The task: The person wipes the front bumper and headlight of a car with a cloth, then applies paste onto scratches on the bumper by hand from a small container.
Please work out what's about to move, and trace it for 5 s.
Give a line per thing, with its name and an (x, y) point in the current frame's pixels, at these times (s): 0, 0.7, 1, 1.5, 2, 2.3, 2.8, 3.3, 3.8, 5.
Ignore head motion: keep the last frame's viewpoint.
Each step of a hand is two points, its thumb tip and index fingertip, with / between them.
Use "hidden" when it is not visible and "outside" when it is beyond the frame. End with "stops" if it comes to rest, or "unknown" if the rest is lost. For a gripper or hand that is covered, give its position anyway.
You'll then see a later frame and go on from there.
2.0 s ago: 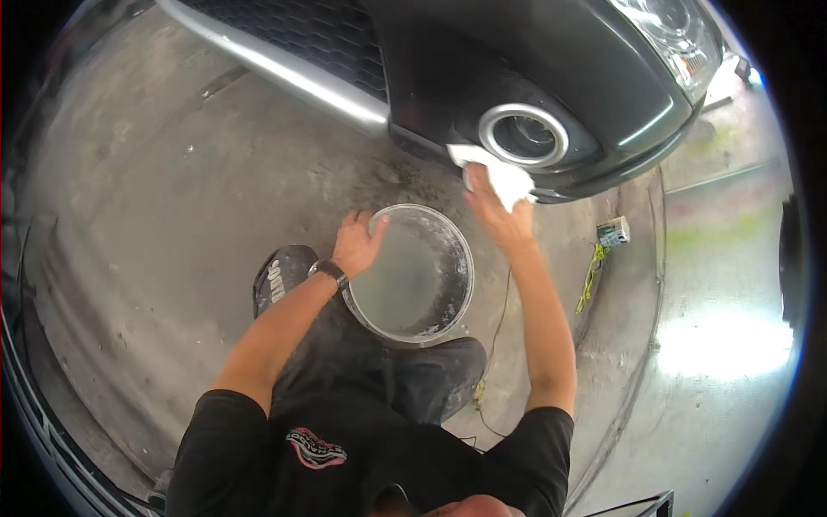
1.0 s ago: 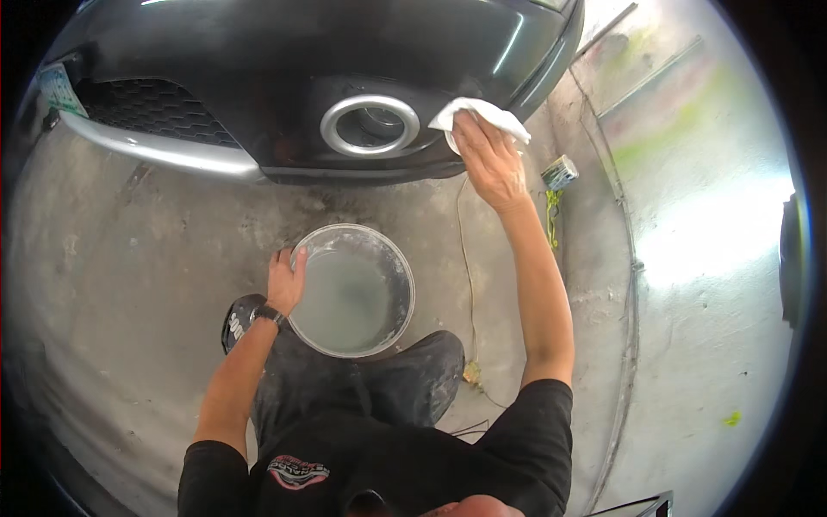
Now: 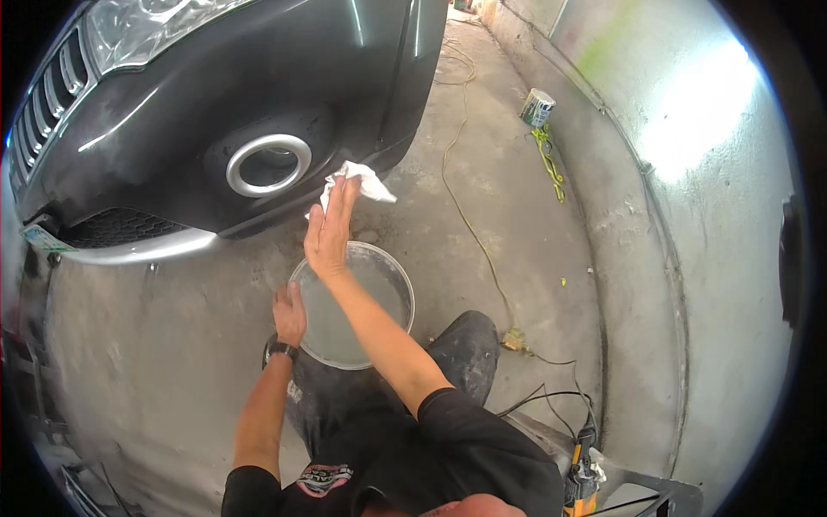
white cloth: (351, 186) (407, 157) (345, 196) (401, 168) (270, 238) (387, 187) (263, 236) (361, 191) (260, 213) (321, 138)
left hand: (294, 284)/(288, 285) (296, 284)/(296, 286) (298, 284)/(297, 284) (295, 284)/(299, 286) (294, 286)/(305, 286) (289, 281)/(298, 287) (309, 291)/(308, 287) (289, 282)/(298, 287) stops
right hand: (329, 197)/(354, 170) (415, 137)/(431, 131) (310, 195)/(351, 174) (381, 164)/(403, 152) (321, 194)/(299, 179) (411, 164)/(386, 150) (298, 213)/(266, 200) (410, 174)/(372, 153) (221, 251)/(243, 205) (309, 157)/(306, 123)

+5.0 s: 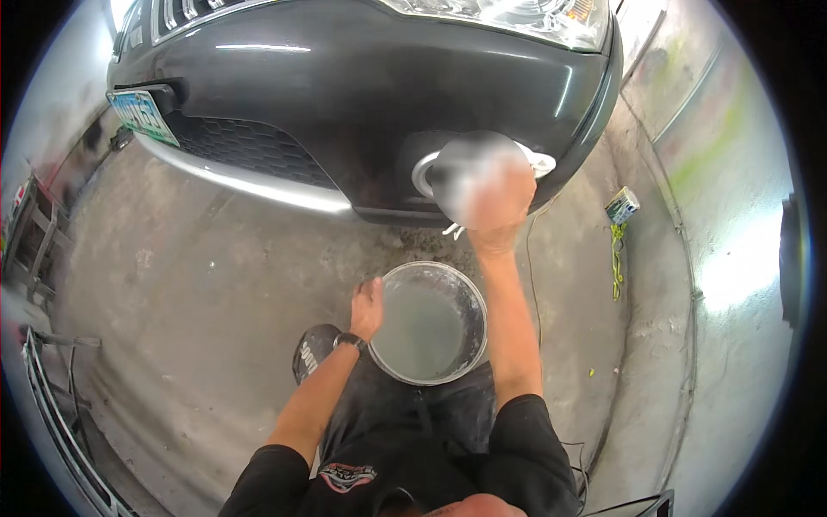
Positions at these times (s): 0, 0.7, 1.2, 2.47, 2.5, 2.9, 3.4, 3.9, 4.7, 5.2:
white cloth: (498, 171) (468, 206) (417, 148) (475, 183) (472, 183) (458, 187) (457, 184) (474, 187) (465, 237) (398, 218)
right hand: (476, 180)/(494, 152) (459, 208)/(484, 193) (412, 190)/(413, 154) (466, 211)/(462, 186) (455, 213)/(455, 187) (429, 207)/(445, 180) (439, 214)/(440, 183) (445, 213)/(451, 183) (470, 228)/(473, 215) (379, 230)/(382, 202)

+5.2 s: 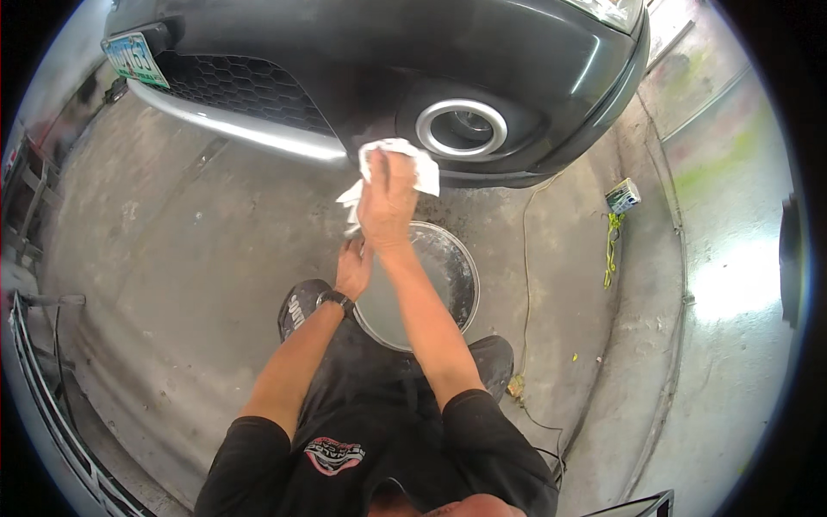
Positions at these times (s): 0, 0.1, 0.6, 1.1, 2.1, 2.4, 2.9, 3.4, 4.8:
white cloth: (394, 172) (384, 175) (591, 223) (377, 245) (186, 115) (286, 149) (268, 145) (290, 150) (514, 189)
left hand: (371, 239)/(363, 238) (370, 239)/(362, 238) (372, 237)/(364, 236) (350, 243)/(367, 219) (187, 104)/(171, 106) (288, 129)/(271, 138) (267, 126)/(264, 132) (280, 130)/(287, 134) (489, 207)/(517, 184)
right hand: (372, 182)/(378, 153) (378, 184)/(378, 156) (602, 212)/(587, 192) (393, 253)/(394, 221) (452, 282)/(465, 278) (453, 284)/(466, 281) (444, 284)/(460, 280) stops

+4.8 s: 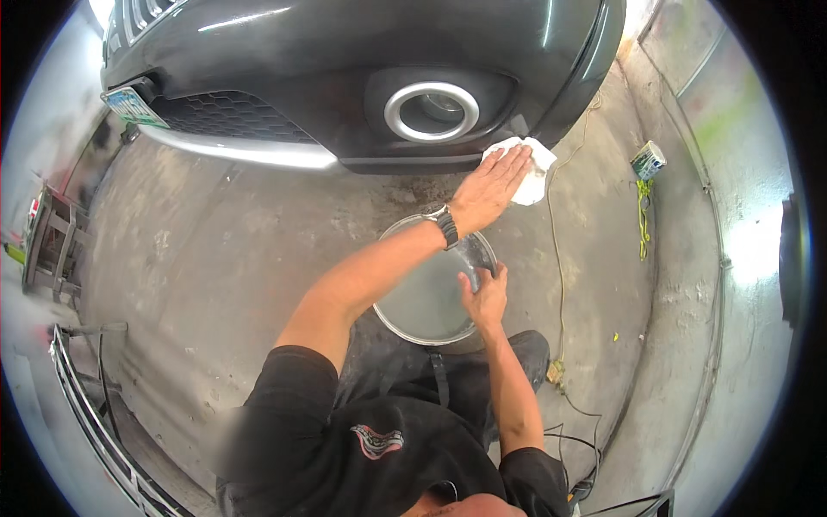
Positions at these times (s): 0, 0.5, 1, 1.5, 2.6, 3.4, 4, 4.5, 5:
white cloth: (523, 168) (487, 175) (561, 68) (215, 48) (572, 8) outside outside outside outside
left hand: (502, 190)/(526, 162) (468, 195)/(489, 165) (542, 109)/(567, 58) (241, 48)/(202, 33) (574, 36)/outside (584, 18)/outside outside outside outside
right hand: (464, 277)/(483, 271) (461, 279)/(478, 276) (465, 277)/(479, 271) (468, 281)/(481, 276) (453, 281)/(468, 280) (448, 279)/(462, 276) (454, 279)/(470, 276) stops

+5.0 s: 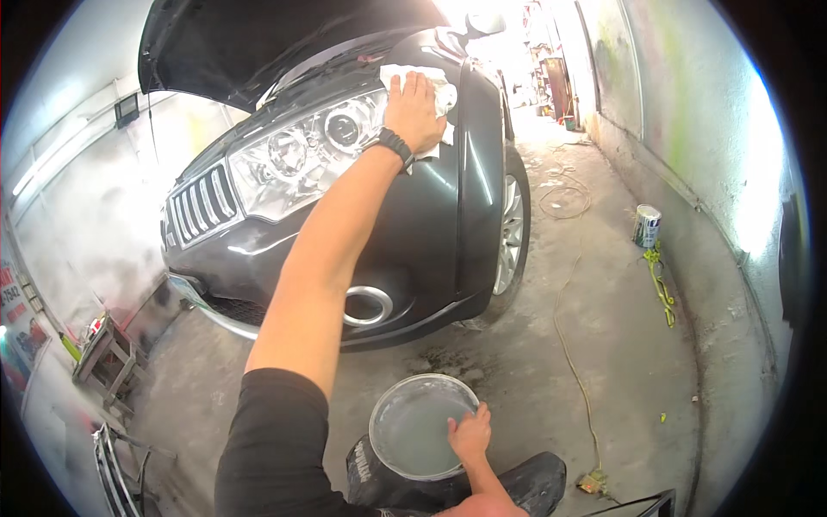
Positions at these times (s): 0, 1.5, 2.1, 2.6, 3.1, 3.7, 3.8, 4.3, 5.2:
white cloth: (420, 102) (354, 211) (456, 254) (445, 283) (497, 223) (448, 237) (405, 225) (242, 275) (460, 243)
left hand: (441, 116)/(427, 79) (377, 232)/(350, 180) (444, 292)/(459, 249) (435, 314)/(453, 273) (497, 248)/(508, 213) (443, 279)/(453, 232) (418, 268)/(412, 214) (261, 279)/(224, 253) (452, 278)/(462, 234)

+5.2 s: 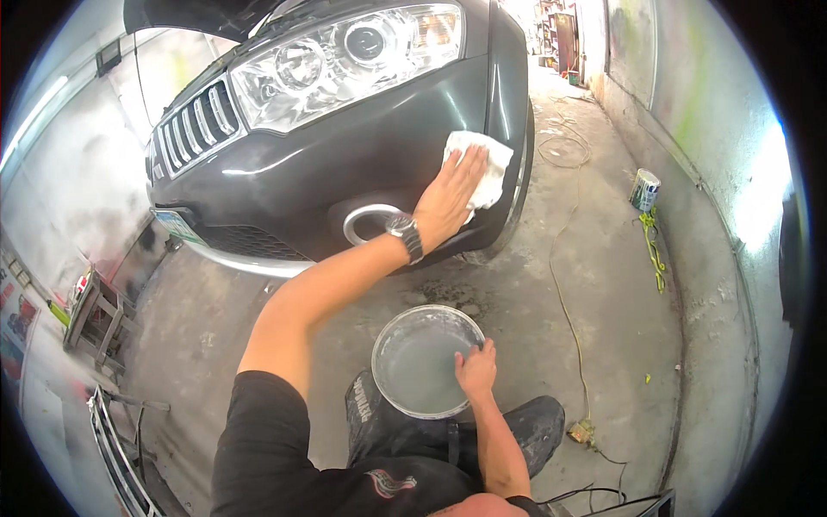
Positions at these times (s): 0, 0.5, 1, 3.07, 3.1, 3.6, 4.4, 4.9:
white cloth: (478, 168) (417, 262) (319, 264) (313, 297) (314, 295) (429, 282) (424, 270) (345, 291)
left hand: (467, 204)/(482, 159) (398, 294)/(421, 254) (324, 295)/(324, 255) (324, 313)/(314, 282) (323, 313)/(313, 283) (436, 309)/(430, 272) (432, 299)/(430, 260) (343, 309)/(352, 285)

